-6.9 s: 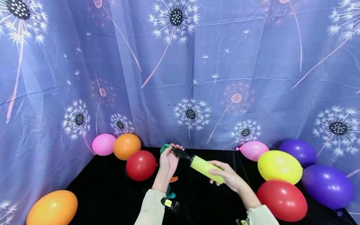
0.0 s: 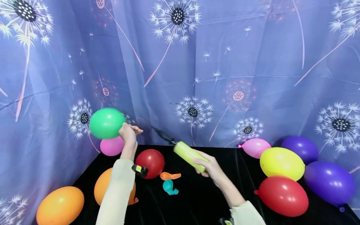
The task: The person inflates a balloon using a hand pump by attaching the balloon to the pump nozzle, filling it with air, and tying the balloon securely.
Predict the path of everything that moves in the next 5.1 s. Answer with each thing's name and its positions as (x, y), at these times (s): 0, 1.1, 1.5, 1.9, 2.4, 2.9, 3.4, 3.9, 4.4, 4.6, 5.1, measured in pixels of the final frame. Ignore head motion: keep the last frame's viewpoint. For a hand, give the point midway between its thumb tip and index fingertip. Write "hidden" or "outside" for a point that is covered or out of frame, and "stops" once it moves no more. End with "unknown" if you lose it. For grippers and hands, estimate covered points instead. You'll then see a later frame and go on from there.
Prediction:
yellow-green hand pump: (185, 153) (198, 165) (191, 164) stops
green balloon: (107, 124) (170, 126) (173, 124) (173, 125) (161, 123) (176, 123) (194, 125) (222, 142) (225, 153) (222, 156) (221, 163)
left hand: (136, 125) (189, 137) (193, 138) (193, 137) (180, 135) (197, 139) (203, 148) (208, 155) (210, 150) (206, 149) (204, 151)
right hand: (193, 155) (203, 156) (187, 144) (188, 144) (206, 158) (226, 144) (214, 129) (203, 140) (205, 140) (204, 142) (206, 147)

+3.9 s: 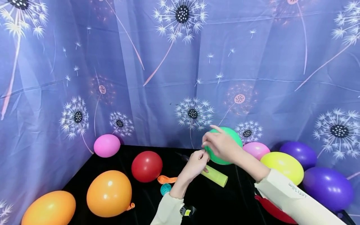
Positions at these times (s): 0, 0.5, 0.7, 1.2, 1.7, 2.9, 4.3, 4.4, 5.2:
green balloon: (225, 146) (229, 156) (225, 160) (225, 167) (227, 164) (230, 153) (225, 146) (226, 149) (223, 158)
left hand: (210, 158) (213, 153) (209, 152) (207, 154) (205, 156) (205, 152) (203, 152) (204, 153) (211, 157)
right hand: (206, 143) (208, 143) (206, 145) (209, 150) (212, 155) (212, 150) (217, 148) (219, 149) (214, 156)

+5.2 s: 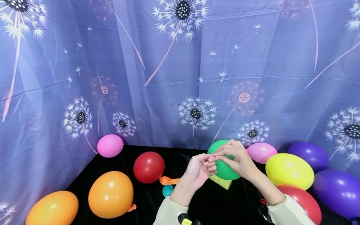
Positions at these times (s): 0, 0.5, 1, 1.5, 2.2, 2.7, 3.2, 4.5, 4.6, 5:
yellow-green hand pump: (219, 181) (219, 181) (219, 181) (219, 181) (219, 181) (219, 181) (219, 181) (212, 178) stops
green balloon: (226, 160) (219, 162) (223, 143) (221, 156) (210, 181) (212, 188) (206, 180) (173, 159) (166, 157) (170, 155)
left hand: (213, 159) (217, 154) (204, 147) (205, 147) (217, 159) (219, 164) (211, 154) (180, 145) (178, 145) (186, 152)
right hand: (216, 158) (220, 146) (247, 140) (237, 142) (227, 145) (236, 141) (211, 148) (224, 180) stops

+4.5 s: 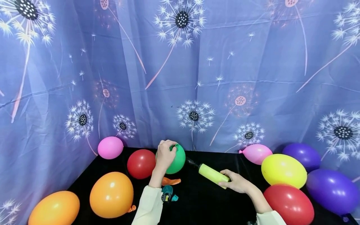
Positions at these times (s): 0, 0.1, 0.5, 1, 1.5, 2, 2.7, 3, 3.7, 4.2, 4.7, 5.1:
yellow-green hand pump: (210, 174) (210, 174) (210, 174) (210, 172) (211, 170) (212, 169) (211, 169) (211, 169) (222, 158) stops
green balloon: (173, 158) (166, 157) (170, 155) (166, 149) stops
uninflated orange balloon: (170, 182) (170, 182) (170, 182) (170, 182) (170, 182) (170, 182) (171, 182) (168, 180) (172, 168) (173, 157) (175, 155) (171, 164)
left hand: (179, 146) (178, 146) (185, 153) (184, 159) (183, 166) (183, 181) (181, 182) (181, 175) (183, 156) (179, 154) (178, 153) (180, 156)
right hand: (222, 179) (221, 180) (222, 180) (222, 181) (225, 175) (226, 175) (226, 175) (226, 174) (238, 159) (241, 158) stops

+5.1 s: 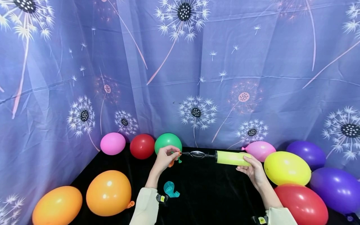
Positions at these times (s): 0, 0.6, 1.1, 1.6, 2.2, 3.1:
yellow-green hand pump: (227, 158) (225, 158) (225, 158) (224, 158) (219, 158) (208, 163)
uninflated orange balloon: (172, 162) (179, 163) (183, 163) (184, 162) (180, 160) (171, 141)
left hand: (182, 153) (186, 155) (190, 155) (191, 154) (187, 150) (178, 145)
right hand: (244, 155) (243, 155) (241, 155) (240, 154) (235, 158) (220, 169)

